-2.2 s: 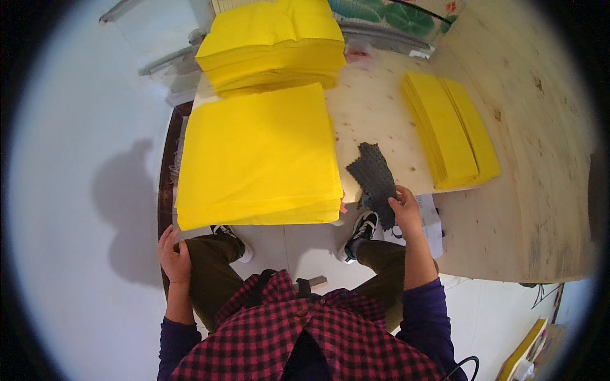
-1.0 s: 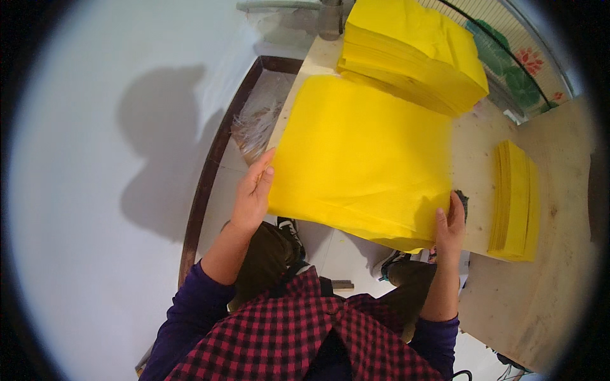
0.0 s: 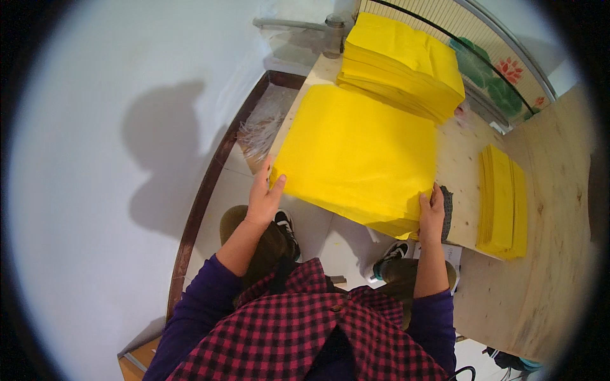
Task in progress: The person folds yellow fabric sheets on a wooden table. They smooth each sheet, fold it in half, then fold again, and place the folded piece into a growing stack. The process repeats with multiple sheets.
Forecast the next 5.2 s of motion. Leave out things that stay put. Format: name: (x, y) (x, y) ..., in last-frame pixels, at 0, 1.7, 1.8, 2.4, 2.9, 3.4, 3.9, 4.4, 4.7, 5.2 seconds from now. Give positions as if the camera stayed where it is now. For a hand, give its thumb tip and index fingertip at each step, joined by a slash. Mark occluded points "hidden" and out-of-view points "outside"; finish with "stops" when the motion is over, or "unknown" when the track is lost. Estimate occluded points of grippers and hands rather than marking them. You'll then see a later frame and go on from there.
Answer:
left hand: (281, 175)/(270, 158) (287, 167)/(299, 156) (288, 164)/(300, 153) (280, 171)/(294, 161) (278, 166)/(294, 156) (274, 149)/(273, 137) (277, 161)/(276, 149) (277, 167)/(278, 155) (278, 163)/(281, 153) (304, 155)/(307, 151)
right hand: (423, 195)/(433, 184) (410, 205)/(422, 188) (410, 205)/(422, 188) (405, 205)/(420, 189) (406, 208)/(420, 191) (408, 210)/(425, 189) (407, 215)/(422, 192) (415, 211)/(422, 192) (419, 208)/(421, 195) (413, 189)/(411, 180)

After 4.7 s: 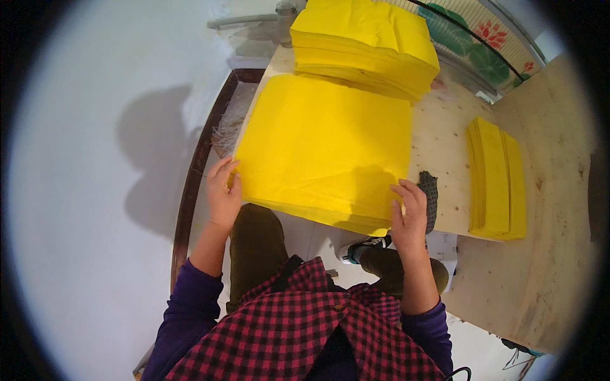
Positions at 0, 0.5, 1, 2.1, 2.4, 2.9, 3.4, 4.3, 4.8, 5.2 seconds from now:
bunch of yellow fabric sheets: (326, 145) (328, 143) (327, 139) (326, 138) (324, 140) (326, 140) (332, 140) (339, 135) stops
left hand: (237, 174)/(238, 163) (261, 162)/(263, 157) (262, 156)/(265, 152) (251, 157)/(256, 148) (236, 159)/(242, 147) (239, 166)/(240, 151) (253, 166)/(257, 149) (378, 165)/(372, 166) stops
right hand: (396, 203)/(396, 188) (387, 181)/(384, 171) (387, 165)/(385, 154) (379, 158)/(376, 147) (410, 167)/(410, 156) (412, 179)/(411, 173) (411, 180)/(412, 173) (412, 181)/(411, 176) (403, 177)/(400, 173) (405, 169)/(398, 171)

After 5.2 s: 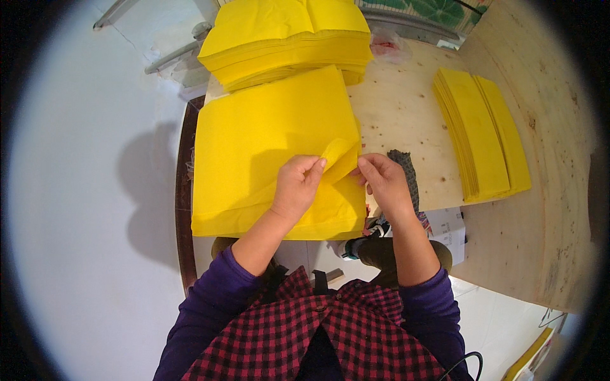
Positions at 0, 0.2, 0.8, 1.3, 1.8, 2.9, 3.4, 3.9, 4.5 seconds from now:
left hand: (325, 162)/(319, 166) (324, 164)/(320, 166) (329, 168)/(325, 167) (340, 186)/(339, 171) (332, 189)/(339, 173) (340, 209)/(341, 181) (301, 167)/(320, 156) (305, 171)/(320, 158) (307, 174)/(319, 159)
right hand: (361, 160)/(356, 162) (360, 158)/(355, 166) (360, 175)/(363, 154) (357, 178)/(365, 157) (364, 167)/(363, 158) (363, 157)/(369, 130) (360, 153)/(367, 132) (372, 103)/(372, 100) (352, 102)/(356, 97)

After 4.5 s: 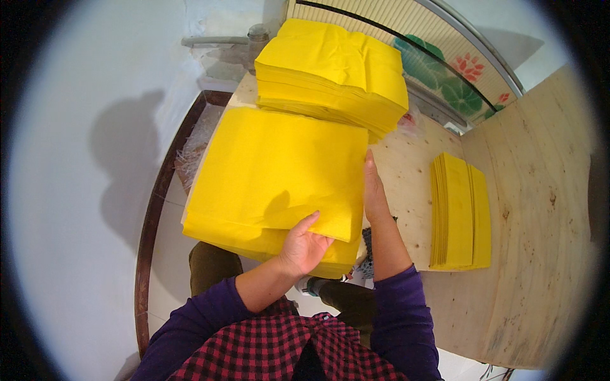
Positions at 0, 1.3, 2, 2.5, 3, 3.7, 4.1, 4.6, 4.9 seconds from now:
left hand: (316, 212)/(328, 201) (280, 200)/(289, 194) (216, 172)/(217, 160) (210, 180)/(211, 172) (211, 184)/(203, 167) (201, 192)/(188, 167) (235, 199)/(236, 190) (244, 178)/(249, 172) (249, 174)/(254, 167)
right hand: (368, 160)/(369, 155) (348, 226)/(337, 207) (351, 231)/(342, 210) (350, 228)/(338, 208) (346, 232)/(339, 208) (338, 238)/(338, 219) (341, 224)/(341, 210) (337, 199)/(336, 190) (334, 201)/(333, 189)

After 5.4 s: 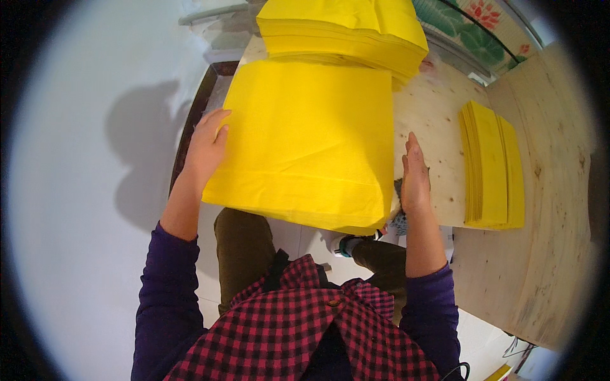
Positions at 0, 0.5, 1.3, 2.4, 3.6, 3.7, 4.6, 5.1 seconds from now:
left hand: (224, 127)/(227, 112) (216, 133)/(215, 120) (216, 135)/(215, 124) (209, 119)/(220, 113) (210, 170)/(216, 159) (210, 170)/(216, 159) (213, 152)/(214, 139) (239, 158)/(241, 134)
right hand: (395, 152)/(397, 139) (390, 154)/(388, 142) (398, 161)/(396, 149) (410, 181)/(407, 167) (410, 181)/(406, 167) (411, 181)/(407, 167) (398, 168)/(395, 156) (402, 190)/(406, 175)

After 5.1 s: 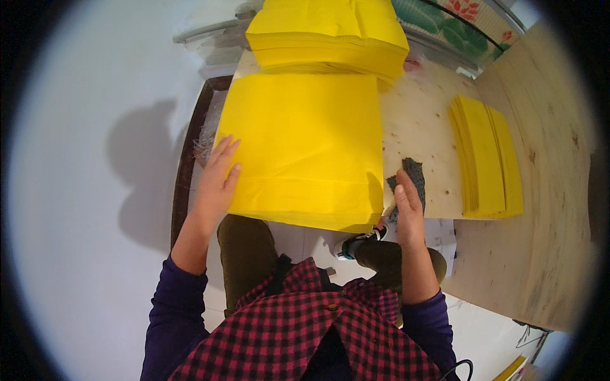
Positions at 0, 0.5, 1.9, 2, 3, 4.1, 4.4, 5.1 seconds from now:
left hand: (238, 166)/(239, 143) (345, 181)/(354, 163) (345, 188)/(351, 164) (345, 189)/(351, 164) (344, 181)/(351, 160) stops
right hand: (395, 186)/(399, 171) (369, 198)/(384, 173) (370, 203)/(379, 177) (372, 203)/(380, 176) (378, 165)/(382, 150) (385, 193)/(387, 183) (371, 197)/(373, 188) (374, 182)/(377, 178)

